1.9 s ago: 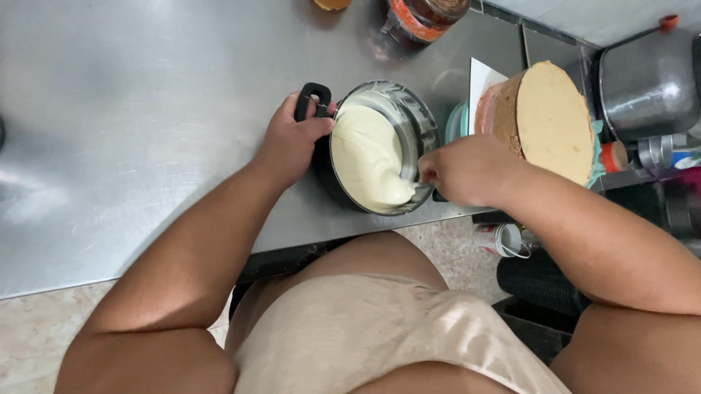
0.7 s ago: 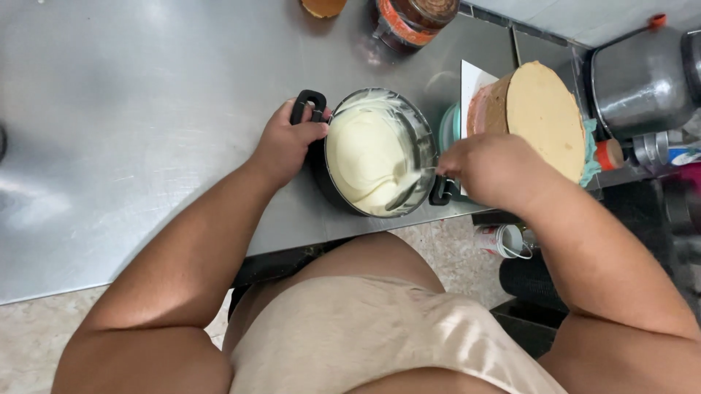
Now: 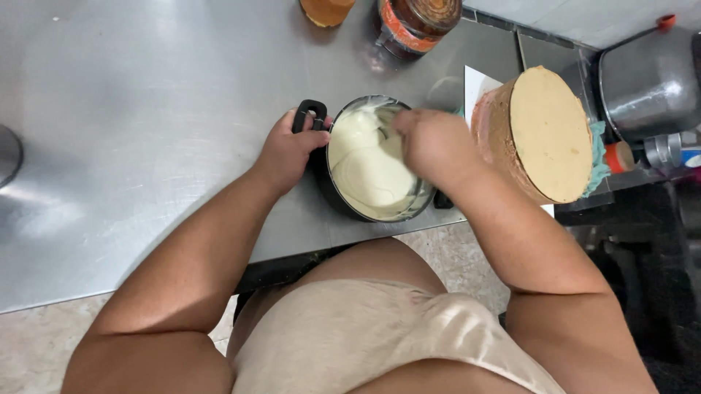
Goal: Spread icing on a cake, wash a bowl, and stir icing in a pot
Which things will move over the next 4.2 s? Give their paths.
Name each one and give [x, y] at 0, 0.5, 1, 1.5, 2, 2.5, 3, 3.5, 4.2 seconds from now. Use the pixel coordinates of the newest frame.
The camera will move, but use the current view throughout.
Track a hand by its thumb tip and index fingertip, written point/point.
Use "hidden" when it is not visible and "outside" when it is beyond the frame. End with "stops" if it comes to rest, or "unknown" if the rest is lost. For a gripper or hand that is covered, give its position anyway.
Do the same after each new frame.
metal spoon: [390, 127] [390, 143] [386, 186] [417, 169] [386, 142] [410, 131] [403, 196] [456, 145] [538, 140]
right hand: [402, 136]/[402, 137] [404, 159]/[402, 155] [409, 178]/[404, 177] [436, 168]/[431, 166] [409, 138]/[407, 146] [429, 130]/[431, 137] [416, 193]/[415, 194] [500, 155]/[489, 151] [581, 164]/[567, 161]

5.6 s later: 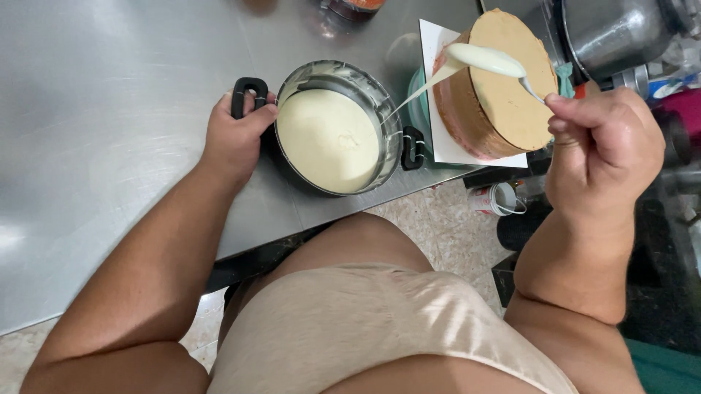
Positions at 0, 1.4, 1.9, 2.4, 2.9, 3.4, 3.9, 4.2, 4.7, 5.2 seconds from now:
metal spoon: [524, 83] [519, 92] [515, 93] [431, 122] [376, 132] [361, 160] [497, 85] [485, 74] [364, 114] [397, 144]
left hand: [274, 107]/[269, 100] [275, 105]/[270, 101] [275, 105]/[268, 101] [278, 105]/[259, 113] [279, 108]/[255, 121] [279, 110]/[254, 122] [274, 106]/[269, 99] [275, 105]/[266, 99] [283, 104]/[267, 109] [281, 103]/[258, 113]
right hand: [568, 103]/[554, 105] [557, 111]/[551, 113] [554, 114]/[548, 113] [464, 131]/[461, 129] [393, 137]/[393, 135] [380, 166]/[377, 158] [527, 111]/[523, 109] [513, 101]/[507, 99] [373, 120]/[367, 116] [431, 144]/[421, 142]

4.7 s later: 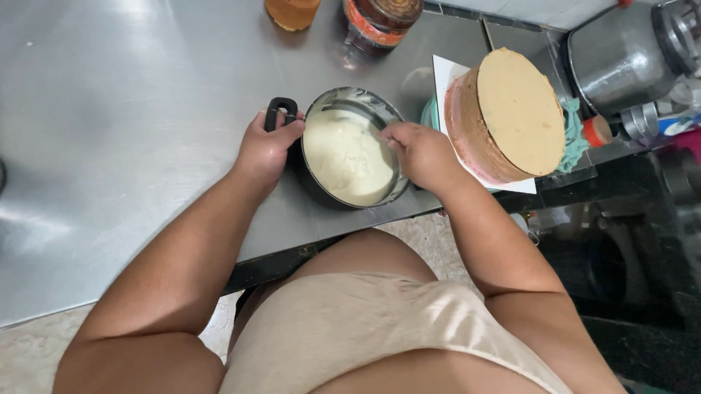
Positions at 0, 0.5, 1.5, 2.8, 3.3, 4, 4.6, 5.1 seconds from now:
metal spoon: [379, 134] [409, 160] [396, 132] [372, 115] [352, 100] [375, 96] [386, 103] [411, 151]
right hand: [387, 139]/[382, 136] [441, 161]/[432, 158] [415, 131]/[412, 128] [391, 107]/[396, 117] [371, 87]/[375, 89] [399, 96]/[380, 90] [421, 102]/[407, 106] [440, 147]/[444, 159]

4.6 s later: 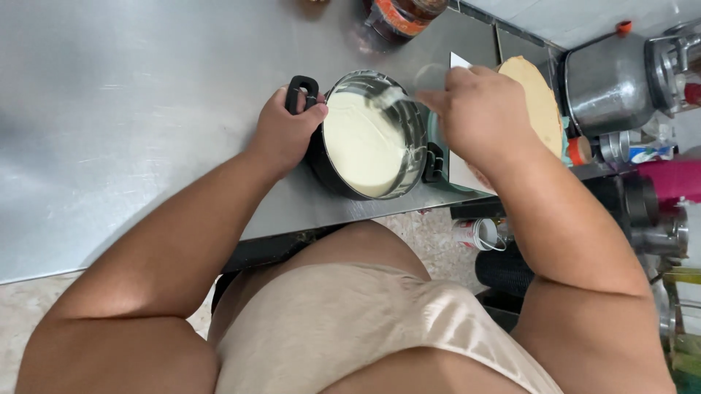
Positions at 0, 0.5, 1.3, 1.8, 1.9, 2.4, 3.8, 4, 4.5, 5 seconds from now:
black two-handled pot of icing: [369, 136] [369, 138] [372, 140] [370, 137] [365, 136] [370, 139] [375, 149] stops
metal spoon: [407, 98] [422, 151] [412, 190] [382, 101] [353, 123] [363, 122] [386, 98] [380, 123] [366, 182] [379, 165]
left hand: [324, 112]/[304, 114] [324, 114]/[304, 116] [329, 114]/[309, 117] [310, 107]/[297, 84] [307, 97]/[291, 72] [315, 112]/[303, 73] [328, 109]/[332, 79] [325, 107]/[331, 80] [337, 106]/[331, 80] [333, 106]/[329, 81]
right hand: [444, 103]/[428, 105] [453, 151]/[454, 163] [429, 187]/[431, 188] [399, 112]/[397, 117] [387, 125]/[376, 134] [391, 119]/[395, 135] [398, 94]/[404, 120] [377, 131]/[386, 152] [384, 160]/[381, 169] [417, 154]/[408, 166]

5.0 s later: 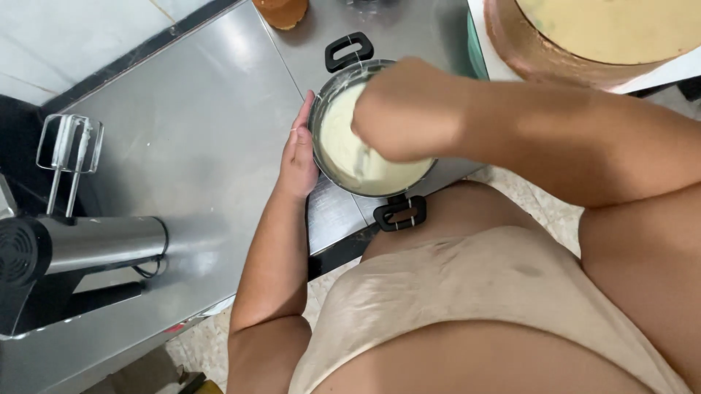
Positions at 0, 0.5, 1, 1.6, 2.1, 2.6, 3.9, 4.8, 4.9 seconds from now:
metal spoon: [363, 156] [334, 149] [361, 79] [417, 159] [355, 84] [433, 136] [485, 74] [455, 105] [453, 106]
left hand: [301, 127]/[308, 96] [305, 125]/[311, 94] [305, 127]/[311, 94] [308, 126]/[313, 97] [312, 128]/[312, 98] [319, 148]/[311, 111] [271, 129]/[274, 117] [266, 130]/[268, 105] [267, 130]/[270, 105]
right hand: [400, 123]/[399, 139] [349, 146]/[361, 148] [407, 76]/[402, 92] [432, 132]/[453, 145] [389, 75]/[387, 84] [445, 119]/[447, 128] [556, 97]/[543, 93] [519, 120]/[515, 118] [519, 120]/[513, 119]

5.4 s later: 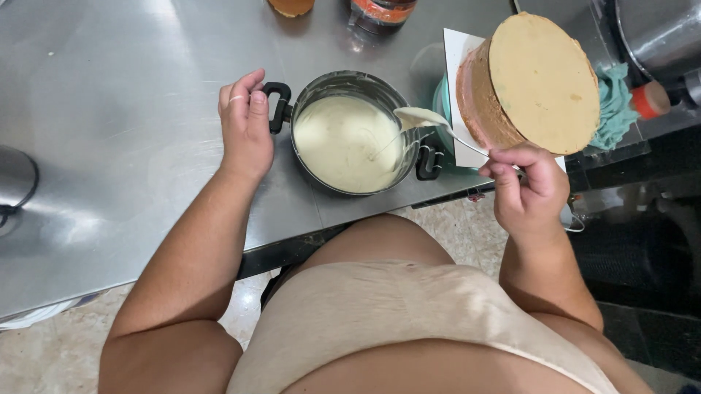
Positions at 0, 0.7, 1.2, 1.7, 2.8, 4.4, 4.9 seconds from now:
metal spoon: [451, 132] [451, 130] [452, 128] [452, 130] [399, 166] [359, 155] [359, 155]
right hand: [498, 157]/[497, 158] [501, 157]/[498, 159] [499, 156]/[498, 157] [501, 156]/[498, 157] [418, 176]/[422, 160] [423, 311]/[421, 318] [469, 281]/[464, 291]

